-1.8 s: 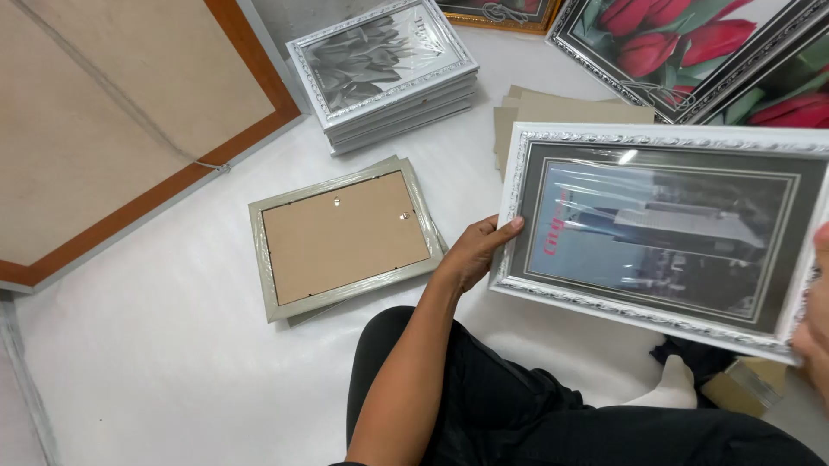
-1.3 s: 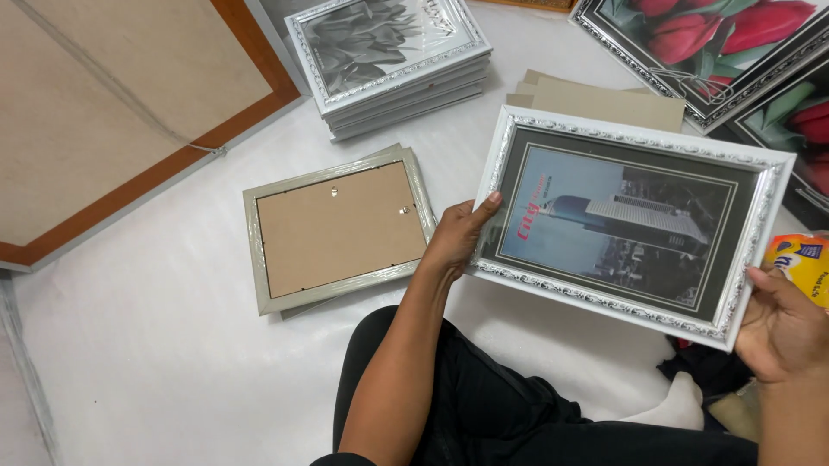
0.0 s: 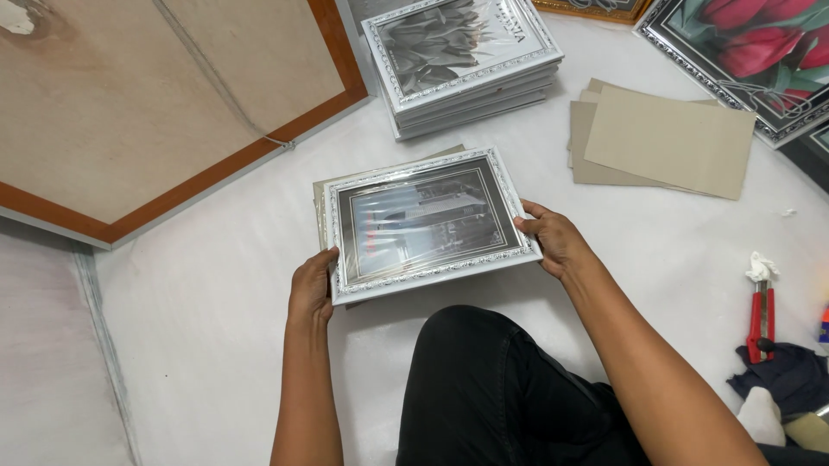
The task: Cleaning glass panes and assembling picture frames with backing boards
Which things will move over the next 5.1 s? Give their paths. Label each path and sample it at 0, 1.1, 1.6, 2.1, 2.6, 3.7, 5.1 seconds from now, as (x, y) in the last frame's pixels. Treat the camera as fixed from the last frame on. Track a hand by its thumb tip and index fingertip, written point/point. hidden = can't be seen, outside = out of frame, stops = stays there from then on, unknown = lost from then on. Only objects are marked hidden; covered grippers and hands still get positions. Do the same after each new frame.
white ornate frame with city skyscraper picture: (430, 223) (428, 224) (425, 224) (426, 225) (423, 221) (711, 247) (699, 234)
left hand: (336, 249)/(332, 251) (416, 296)/(402, 261) (405, 269)/(408, 270) (400, 269)/(405, 269) (390, 266)/(398, 267) (581, 212)/(575, 226) (581, 206)/(568, 211)
right hand: (516, 220)/(516, 202) (514, 225)/(520, 214) (510, 225)/(517, 215) (510, 220)/(509, 218) (495, 224)/(493, 218) (827, 308)/(812, 285) (810, 295)/(808, 270)

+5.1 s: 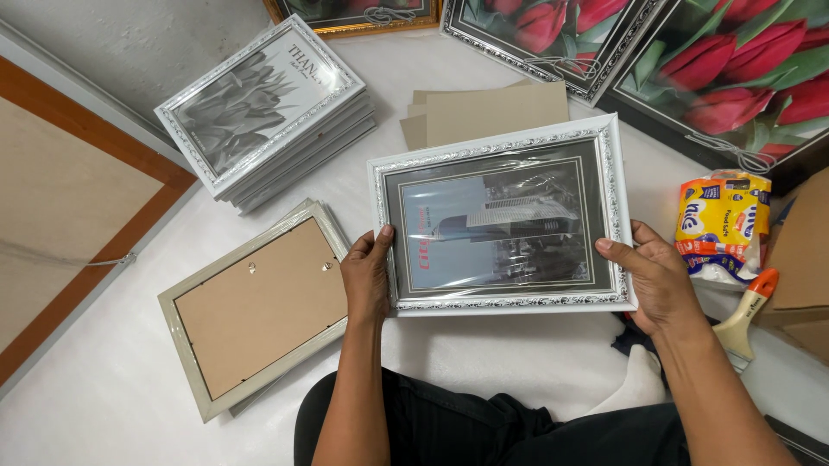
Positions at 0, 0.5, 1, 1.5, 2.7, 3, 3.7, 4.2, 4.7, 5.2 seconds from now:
white ornate frame with city skyscraper picture: (500, 223) (451, 224) (297, 278) (284, 282) (287, 305) stops
left hand: (388, 231)/(389, 234) (321, 233)/(335, 239) (210, 314)/(211, 326) (205, 319)/(200, 333) (510, 286)/(473, 235) (507, 299)/(486, 249) (498, 299)/(476, 249) (497, 301)/(475, 249) (493, 299)/(475, 249) (429, 224)/(389, 202)
right hand: (606, 249)/(604, 222) (577, 239)/(559, 207) (376, 266)/(375, 237) (360, 262)/(363, 239) (542, 304)/(545, 272) (526, 304)/(526, 256) (514, 304)/(539, 246) (512, 305)/(538, 245) (495, 301)/(500, 247) (500, 311)/(505, 250)

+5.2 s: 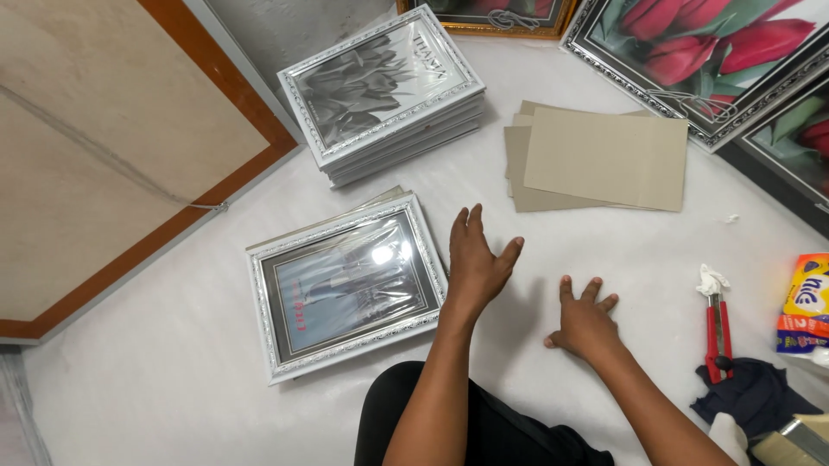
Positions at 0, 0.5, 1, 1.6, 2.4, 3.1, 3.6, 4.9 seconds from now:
left hand: (518, 243)/(478, 211) (346, 168)/(338, 174) (324, 146)/(329, 169) (328, 155)/(332, 168) (326, 146)/(328, 156) (334, 145)/(329, 149) (346, 132)/(343, 140) (354, 150)/(343, 151)

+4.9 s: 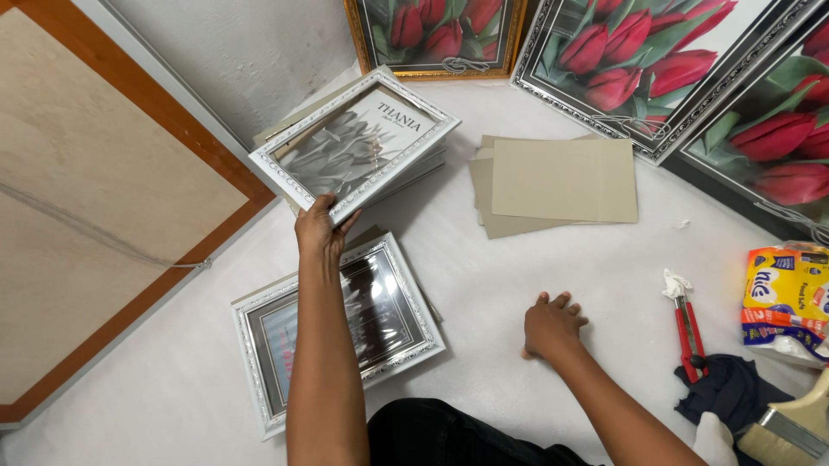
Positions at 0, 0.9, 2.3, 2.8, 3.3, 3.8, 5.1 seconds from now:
white ornate picture frame with grey back (Thania): (355, 144) (382, 169) (621, 316) (583, 311) (578, 328) (565, 328) (562, 323)
brown backing board with metal hangers: hidden hidden (622, 309) (589, 309) (584, 328) (569, 331) (567, 322)
paper insert with grey tulip print and white back: (355, 144) (382, 167) hidden hidden hidden hidden hidden
left hand: (329, 194)/(318, 196) (378, 222)/(365, 229) (454, 240)/(509, 249) (472, 285)/(478, 275) (500, 304)/(473, 302) (494, 319)/(477, 321) (501, 302)/(468, 293)
right hand: (528, 353)/(547, 299) (418, 184)/(417, 182) (653, 345)/(616, 304) (607, 351)/(578, 310) (588, 378)/(568, 337) (575, 399)/(555, 344) (637, 326)/(655, 324)

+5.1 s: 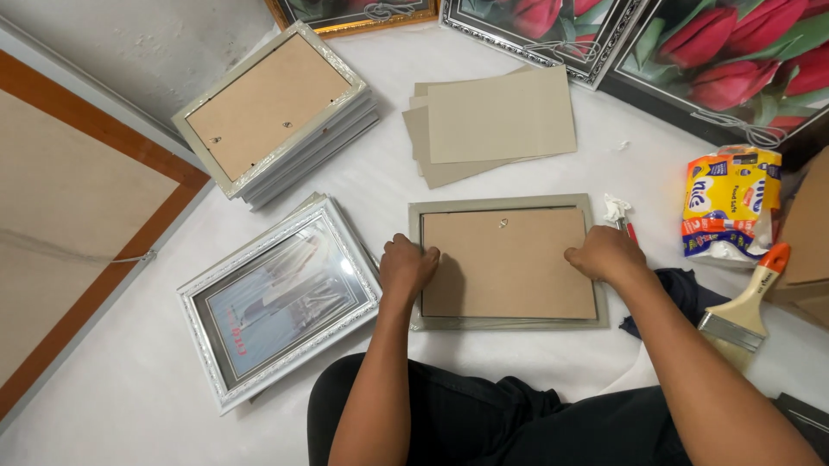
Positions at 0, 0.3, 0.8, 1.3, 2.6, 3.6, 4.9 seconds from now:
brown backing board with metal hangers: (505, 263) (504, 265) (507, 269) (510, 265) (501, 189) (749, 171) (725, 191)
left hand: (436, 252)/(408, 249) (443, 253)/(426, 267) (448, 247)/(426, 267) (448, 240)/(421, 254) (403, 206)/(411, 211) (439, 248)/(416, 223) (445, 257)/(422, 222)
right hand: (573, 256)/(595, 253) (571, 259)/(591, 266) (575, 265)/(595, 275) (584, 257)/(605, 269) (568, 217)/(554, 178) (784, 210)/outside (578, 251)/(574, 222)

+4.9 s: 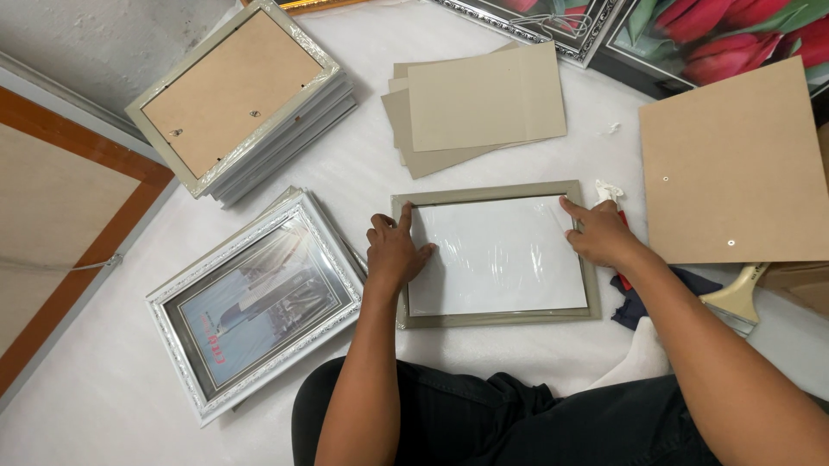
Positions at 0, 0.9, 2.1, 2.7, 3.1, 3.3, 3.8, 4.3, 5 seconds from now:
paper insert with grey tulip print and white back: (495, 255) (495, 255) (488, 239) (488, 240) (487, 239) (485, 238) (495, 237) (494, 244) (526, 172)
left hand: (431, 246)/(406, 209) (408, 219)/(393, 225) (402, 229)/(391, 228) (404, 229)/(389, 225) (413, 233)/(391, 228) (414, 234)/(392, 229) (415, 230)/(389, 227) (418, 230)/(388, 224) (416, 219)/(386, 206)
right hand: (570, 234)/(565, 203) (574, 221)/(590, 214) (572, 232)/(578, 227) (573, 232)/(577, 230) (565, 228)/(574, 227) (558, 231)/(570, 227) (570, 220)/(571, 215) (567, 207)/(576, 201) (617, 157)/(613, 170)

